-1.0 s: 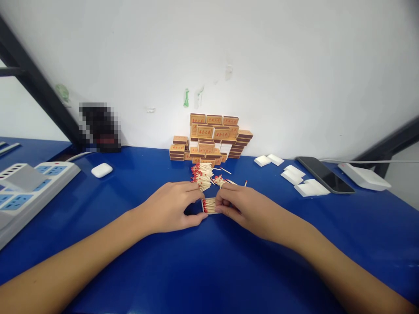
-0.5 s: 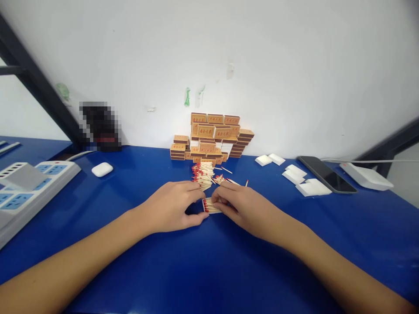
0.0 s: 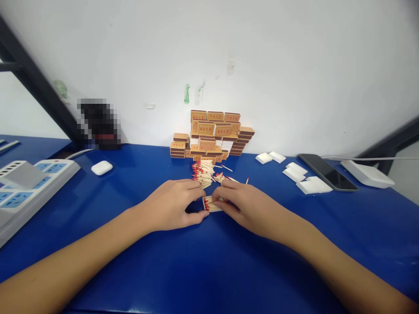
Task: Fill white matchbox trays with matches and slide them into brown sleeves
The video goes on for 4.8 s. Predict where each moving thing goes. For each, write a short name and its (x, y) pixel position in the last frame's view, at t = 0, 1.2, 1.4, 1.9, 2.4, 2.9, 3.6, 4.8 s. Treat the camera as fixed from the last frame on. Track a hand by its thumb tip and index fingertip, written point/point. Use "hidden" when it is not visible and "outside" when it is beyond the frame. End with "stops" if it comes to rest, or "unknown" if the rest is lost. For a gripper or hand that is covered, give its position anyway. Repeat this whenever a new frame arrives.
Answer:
right hand: (218, 201)/(218, 208) (218, 202)/(220, 206) (217, 201)/(221, 206) (237, 183)/(237, 185) (227, 191)/(232, 198) (232, 180)/(235, 185) (233, 184)/(236, 188) (233, 181)/(235, 187)

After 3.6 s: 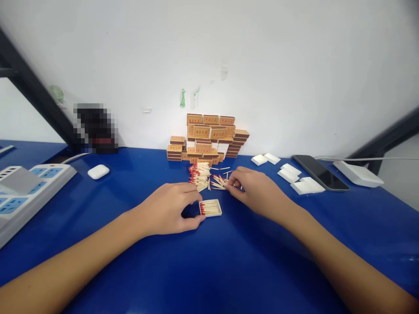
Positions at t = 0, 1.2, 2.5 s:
right hand: (229, 185)/(232, 190) (229, 182)/(231, 188) (231, 173)/(226, 171)

